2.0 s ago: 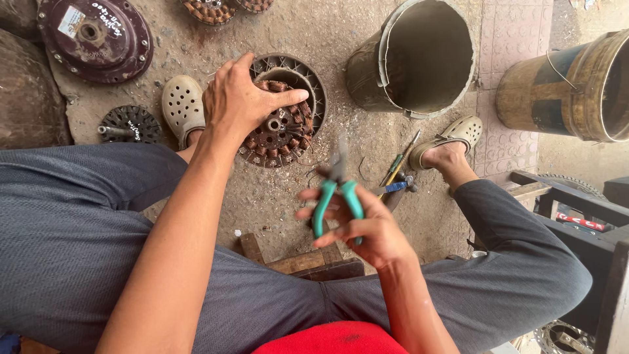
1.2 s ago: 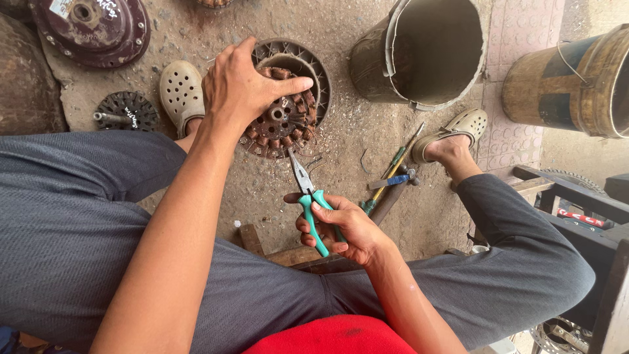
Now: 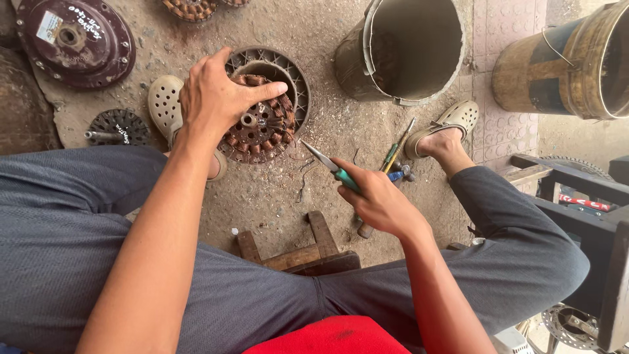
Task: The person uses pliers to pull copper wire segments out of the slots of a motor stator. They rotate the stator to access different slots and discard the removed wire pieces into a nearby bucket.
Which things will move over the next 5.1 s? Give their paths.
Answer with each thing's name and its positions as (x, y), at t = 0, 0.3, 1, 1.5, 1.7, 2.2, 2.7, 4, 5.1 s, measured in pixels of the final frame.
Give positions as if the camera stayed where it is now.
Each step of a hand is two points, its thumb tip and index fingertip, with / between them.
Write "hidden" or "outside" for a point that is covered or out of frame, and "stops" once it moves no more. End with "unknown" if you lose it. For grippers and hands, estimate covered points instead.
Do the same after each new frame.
teal-handled needle-nose pliers: (340, 173) (332, 170) (331, 171) (327, 167) (315, 161) (316, 160) (317, 155) (297, 166) (327, 151)
right hand: (340, 190)/(335, 158) (329, 186)/(323, 156) (327, 187)/(321, 158) (327, 179)/(323, 156) (343, 185)/(324, 146) (337, 175)/(295, 154) (338, 166)/(317, 158) (287, 176)/(278, 170) (330, 162)/(338, 136)

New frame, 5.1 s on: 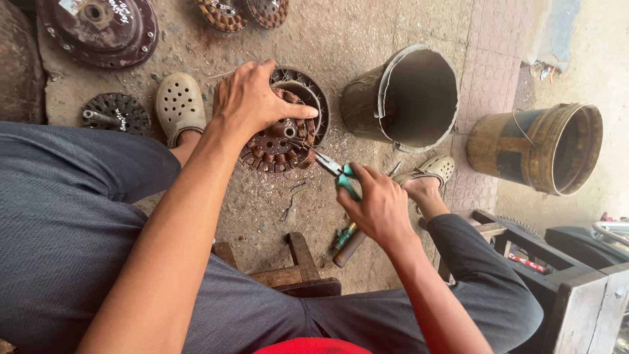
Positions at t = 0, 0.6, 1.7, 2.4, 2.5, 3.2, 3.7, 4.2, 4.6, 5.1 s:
teal-handled needle-nose pliers: (342, 176) (324, 195) (427, 179) (313, 221) (342, 210) (322, 202) (309, 183) (305, 173) (306, 175) (293, 184)
motor stator with copper windings: (280, 133) (278, 131) (272, 120) (273, 129) (275, 126) (274, 130) (272, 127) (277, 125) (278, 130) (273, 124)
copper wire coil piece: (307, 157) (321, 147) hidden hidden hidden hidden hidden hidden hidden hidden
copper wire coil piece: hidden hidden hidden hidden hidden hidden hidden hidden (296, 141) (298, 128)
left hand: (313, 119)/(269, 61) (313, 119)/(269, 56) (306, 107)/(264, 49) (311, 111)/(263, 51) (308, 114)/(264, 56) (308, 115)/(265, 57) (307, 113)/(264, 57) (307, 110)/(263, 60) (314, 113)/(268, 54) (309, 109)/(264, 54)
right hand: (344, 187)/(355, 164) (338, 187)/(321, 207) (414, 198)/(413, 182) (309, 228)/(311, 220) (332, 227)/(335, 209) (322, 226)/(320, 194) (303, 206)/(312, 167) (301, 175)/(310, 156) (297, 171)/(300, 172) (288, 187)/(279, 200)

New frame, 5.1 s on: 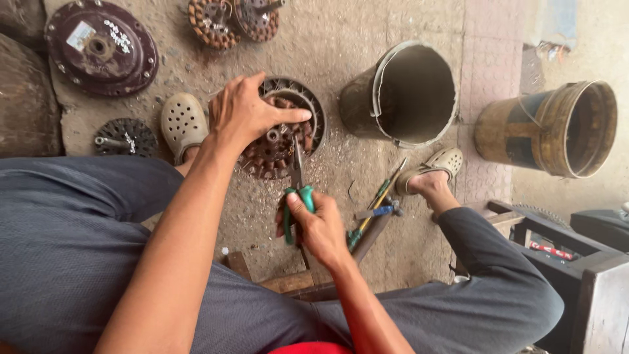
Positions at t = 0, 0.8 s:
teal-handled needle-nose pliers: (298, 192) (334, 232)
motor stator with copper windings: (274, 137) (272, 124)
copper wire coil piece: (297, 139) (314, 204)
left hand: (307, 120)/(261, 72) (298, 106)/(262, 70)
right hand: (293, 195)/(286, 208) (329, 235)/(334, 234)

